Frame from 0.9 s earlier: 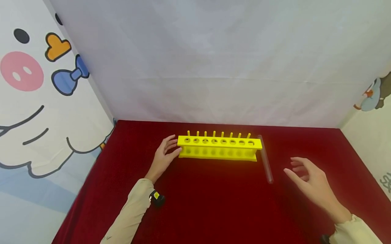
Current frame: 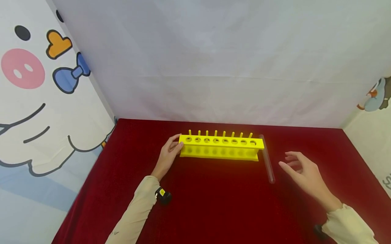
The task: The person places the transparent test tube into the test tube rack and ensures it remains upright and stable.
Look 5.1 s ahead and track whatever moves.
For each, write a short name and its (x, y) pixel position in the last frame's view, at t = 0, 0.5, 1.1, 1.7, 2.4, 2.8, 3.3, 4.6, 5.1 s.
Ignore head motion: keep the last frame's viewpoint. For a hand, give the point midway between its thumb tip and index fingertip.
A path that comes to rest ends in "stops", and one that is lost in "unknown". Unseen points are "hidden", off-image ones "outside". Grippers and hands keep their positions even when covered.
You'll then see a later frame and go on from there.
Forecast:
transparent test tube: (268, 159) (268, 159) (268, 159) (268, 159) (267, 159) (268, 159) (270, 158) (274, 156) (275, 155)
right hand: (275, 158) (270, 154) (267, 150) (262, 150) (257, 152) (258, 153) (260, 151) (265, 148) (266, 147)

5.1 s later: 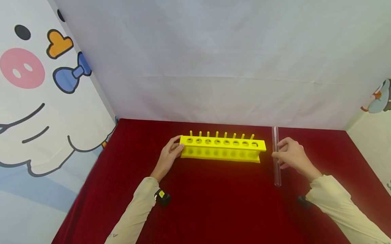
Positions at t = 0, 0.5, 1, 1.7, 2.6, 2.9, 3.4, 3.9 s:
transparent test tube: (277, 157) (277, 155) (277, 153) (277, 150) (276, 145) (276, 143) (276, 139) (276, 135)
right hand: (268, 149) (268, 147) (269, 145) (270, 142) (268, 139) (268, 137) (268, 135) (269, 133)

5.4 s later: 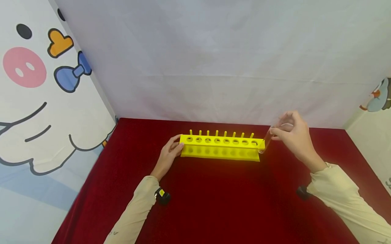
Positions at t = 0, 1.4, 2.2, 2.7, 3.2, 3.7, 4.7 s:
transparent test tube: (273, 126) (269, 119) (266, 120) (263, 125) (262, 126) (261, 128) (260, 135)
right hand: (267, 124) (263, 118) (258, 121) (254, 126) (254, 129) (254, 130) (253, 135)

